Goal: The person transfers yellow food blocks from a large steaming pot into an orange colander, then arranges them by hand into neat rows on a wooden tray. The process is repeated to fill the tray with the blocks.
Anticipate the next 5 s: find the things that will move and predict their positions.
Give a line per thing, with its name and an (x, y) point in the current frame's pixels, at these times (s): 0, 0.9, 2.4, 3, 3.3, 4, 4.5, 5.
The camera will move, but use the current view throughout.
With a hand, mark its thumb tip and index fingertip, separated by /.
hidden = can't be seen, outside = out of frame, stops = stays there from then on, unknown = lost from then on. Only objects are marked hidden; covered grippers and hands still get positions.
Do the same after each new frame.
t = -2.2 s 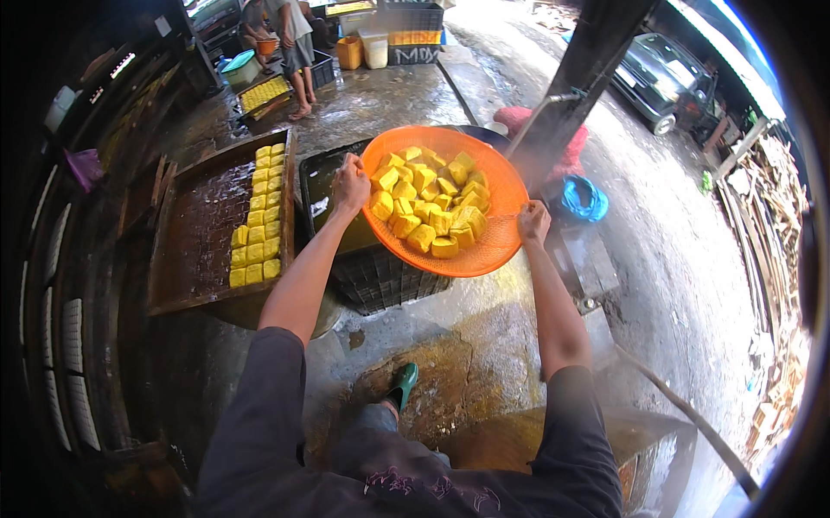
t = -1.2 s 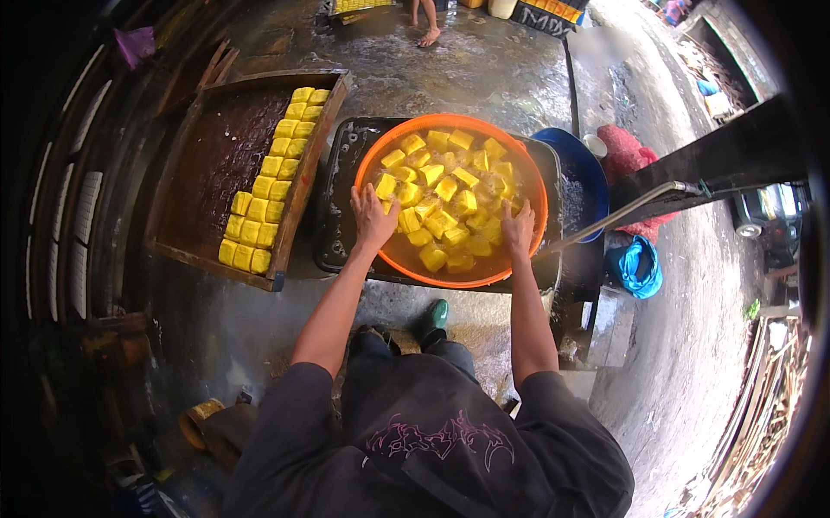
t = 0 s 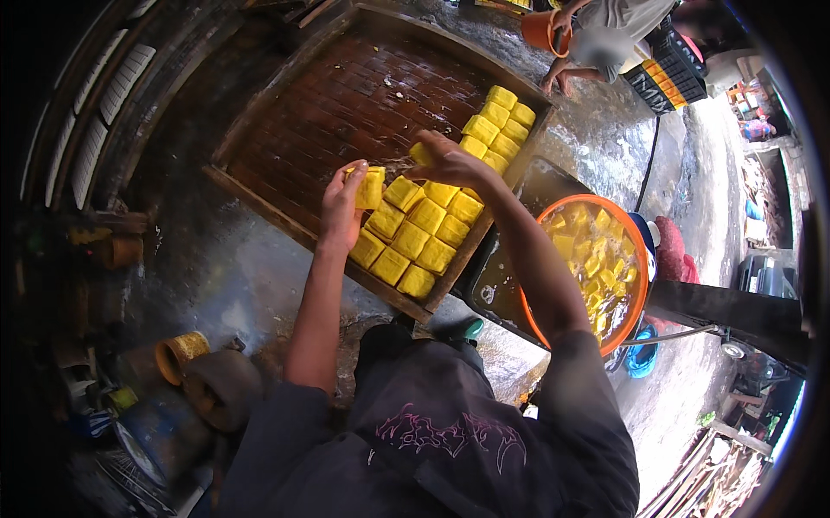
yellow tofu block: (367, 188) (412, 170) stops
yellow tofu block: hidden hidden hidden (422, 245) (306, 217) (326, 224) (340, 228) (340, 228)
yellow tofu block: hidden hidden hidden (501, 250) (454, 233) (359, 203) stops
yellow tofu block: hidden hidden hidden hidden hidden hidden (559, 248) (534, 227)
left hand: (362, 163)/(369, 161) (412, 193)/(398, 149) (552, 261)/(549, 256) (420, 242)/(426, 214) (288, 213)/(294, 202) (370, 230)/(362, 196) (565, 235)/(561, 230) (544, 218)/(543, 202)
right hand: (411, 175)/(417, 157) (451, 137)/(446, 132) (541, 288)/(547, 273) (486, 249)/(477, 235) (317, 196)/(312, 193) (455, 208)/(452, 195) (557, 263)/(569, 252) (587, 249)/(579, 246)

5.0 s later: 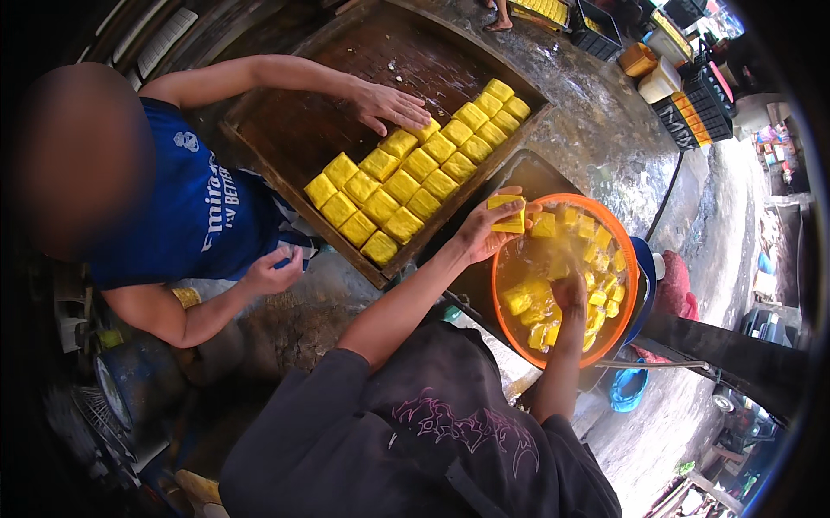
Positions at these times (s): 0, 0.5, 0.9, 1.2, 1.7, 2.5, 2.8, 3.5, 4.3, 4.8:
yellow tofu block: (506, 214) (536, 256) (539, 257) (542, 253) (541, 246) (319, 183) hidden hidden hidden hidden
yellow tofu block: hidden hidden hidden hidden hidden hidden (383, 109) (375, 130) stops
yellow tofu block: hidden hidden hidden hidden hidden hidden hidden hidden (382, 129) (398, 112)
yellow tofu block: hidden hidden hidden hidden hidden hidden hidden (561, 236) (427, 117) hidden
left hand: (514, 205)/(520, 191) (548, 262)/(541, 246) (551, 247)/(545, 241) (550, 245)/(549, 239) (549, 235)/(549, 230) (307, 171)/(311, 163) (355, 140)/(351, 118) (391, 157)/(383, 124) (369, 135)/(374, 110) (407, 146)/(408, 116)
right hand: (570, 253)/(562, 250) (544, 263)/(554, 256) (551, 265)/(548, 260) (551, 273)/(557, 263) (562, 269)/(560, 266) (342, 149)/(341, 137) (364, 105)/(363, 111) (554, 234)/(554, 228) (415, 121)/(416, 111) (458, 137)/(457, 127)

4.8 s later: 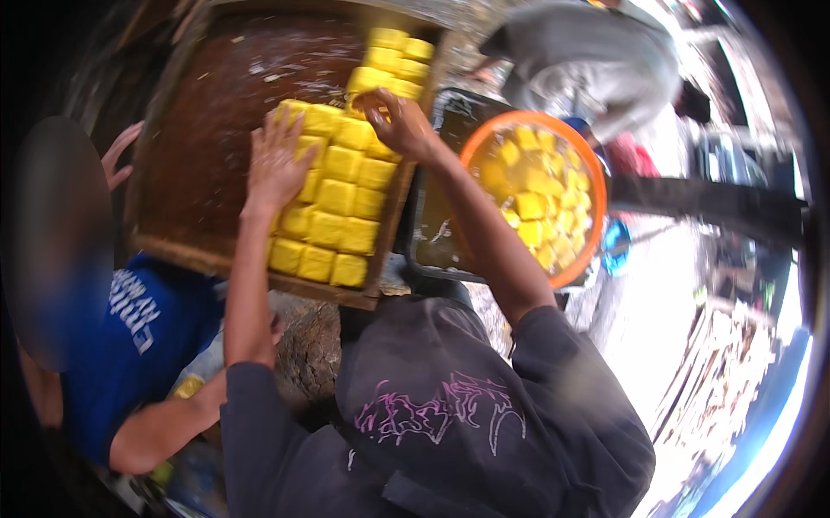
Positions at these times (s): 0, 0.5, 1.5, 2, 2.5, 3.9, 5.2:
yellow tofu block: hidden (494, 173) (330, 91) stops
yellow tofu block: hidden (515, 202) (341, 55) (339, 68) stops
yellow tofu block: hidden hidden hidden hidden (508, 162) (304, 85) (304, 85)
yellow tofu block: hidden hidden hidden hidden (521, 186) (310, 63) (310, 63)
left hand: (314, 145)/(299, 112) (504, 170)/(490, 162) (322, 102)/(313, 76) (366, 100)/(341, 66) (523, 160)/(512, 155) (316, 100)/(299, 76) (319, 10)/(326, 8)
right hand: (367, 111)/(360, 100) (512, 200)/(521, 189) (323, 53)/(326, 52) (464, 107)/(458, 93) (534, 178)/(529, 175) (449, 97)/(445, 90) outside/(342, 7)

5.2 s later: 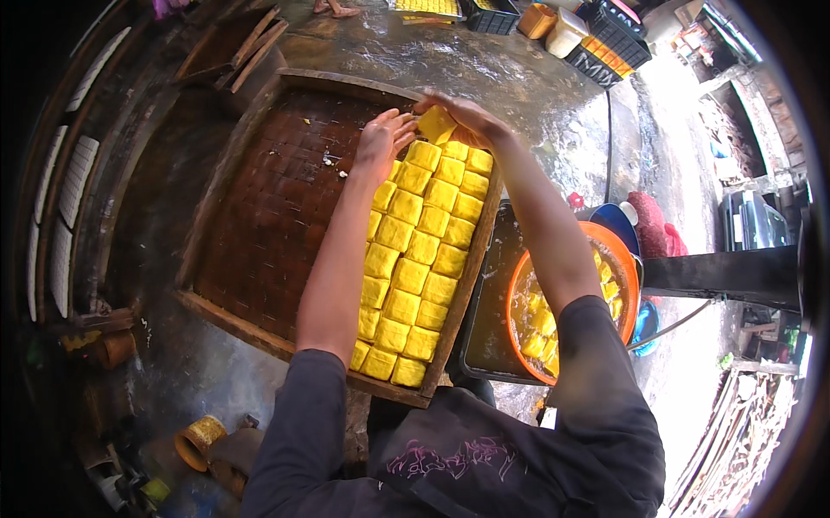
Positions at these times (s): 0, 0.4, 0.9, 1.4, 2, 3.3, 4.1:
yellow tofu block: hidden hidden hidden (570, 269) hidden (399, 149) (399, 149)
yellow tofu block: hidden hidden hidden (591, 282) (381, 124) (408, 125) (408, 125)
yellow tofu block: hidden hidden hidden hidden hidden (563, 266) (295, 331)
yellow tofu block: hidden hidden hidden hidden hidden (586, 288) (273, 295)
left hand: (395, 113)/(399, 108) (415, 145)/(407, 118) (526, 240)/(522, 220) (571, 257)/(573, 252) (357, 115)/(368, 111) (577, 273)/(578, 264) (262, 321)/(249, 301)
right hand: (425, 100)/(414, 111) (431, 126)/(423, 123) (582, 270)/(591, 262) (607, 273)/(598, 262) (386, 94)/(376, 107) (595, 281)/(585, 278) (264, 278)/(269, 276)

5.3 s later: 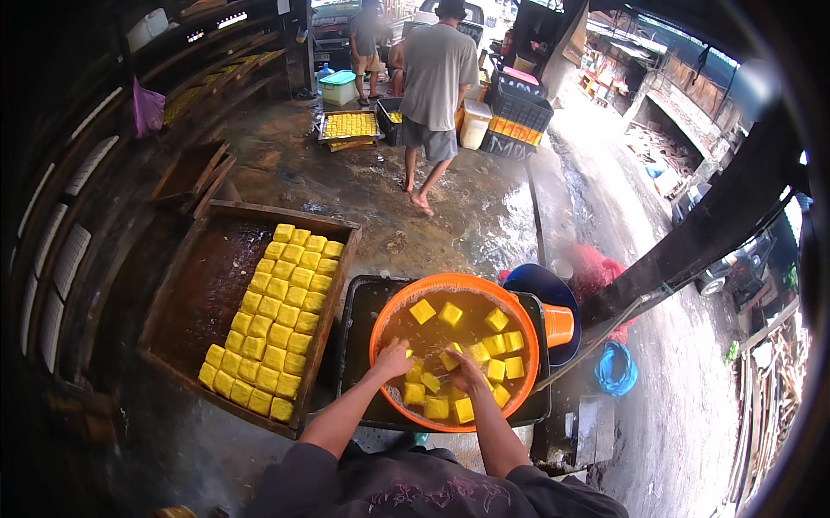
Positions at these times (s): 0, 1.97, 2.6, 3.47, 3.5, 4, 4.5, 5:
yellow tofu block: hidden (283, 334) (221, 332) stops
yellow tofu block: hidden (351, 326) (222, 297) (226, 317) stops
yellow tofu block: hidden hidden hidden (418, 355) (420, 354) (315, 316) (234, 296) (234, 296)
yellow tofu block: hidden hidden hidden (457, 350) (457, 350) (376, 315) (223, 273) (233, 276)
left hand: (405, 359)/(404, 343) (273, 332)/(277, 316) (218, 335)/(215, 317) (418, 359)/(410, 334) (427, 357)/(419, 334) (294, 317)/(308, 304) (201, 284)/(210, 273) (242, 292)/(238, 273)
right hand: (446, 348)/(442, 345) (344, 323)/(341, 317) (213, 302)/(220, 294) (448, 355)/(456, 337) (447, 355)/(456, 336) (382, 309)/(373, 304) (220, 250)/(220, 262) (249, 273)/(249, 266)

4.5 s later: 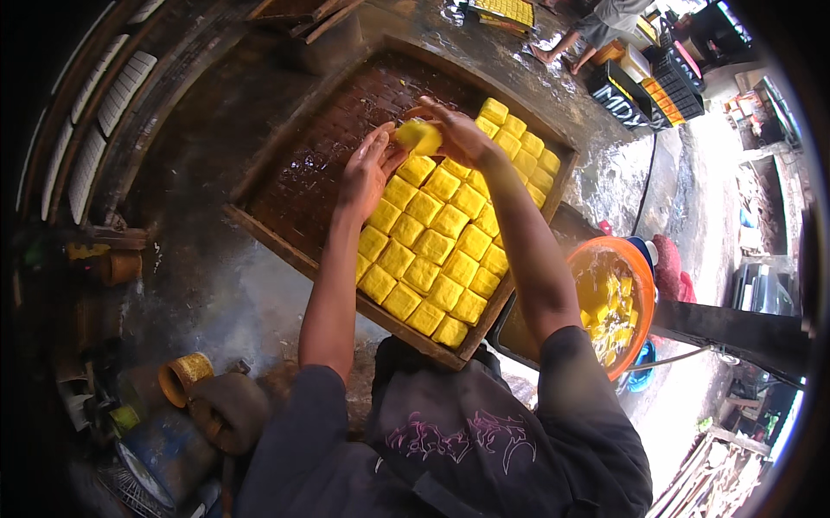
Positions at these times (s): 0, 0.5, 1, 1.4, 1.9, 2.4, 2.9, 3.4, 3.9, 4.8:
yellow tofu block: (416, 136) (428, 144) (438, 151) stops
yellow tofu block: hidden hidden (600, 300) (607, 279) (421, 118) (439, 127) (456, 135) stops
yellow tofu block: hidden hidden (601, 294) (605, 289) (576, 243) (532, 185) (473, 122) stops
yellow tofu block: hidden hidden hidden hidden hidden hidden (564, 293) (504, 253) (324, 249) (324, 249)
yellow tofu block: hidden hidden hidden hidden hidden hidden hidden (584, 259) (293, 234) (369, 242)
left hand: (380, 142)/(392, 128) (425, 165)/(422, 136) (598, 295)/(588, 275) (593, 256)/(604, 256) (416, 101)/(413, 100) (461, 139)/(455, 104) (583, 307)/(580, 271) (510, 268)/(524, 239) (277, 238)/(277, 219) (462, 272)/(453, 239)
right hand: (424, 104)/(407, 117) (446, 145)/(445, 135) (603, 294)/(612, 286) (616, 282)/(610, 273) (430, 90)/(427, 99) (463, 97)/(466, 92) (602, 281)/(615, 269) (578, 249)/(568, 239) (304, 207)/(304, 211) (596, 275)/(610, 267)

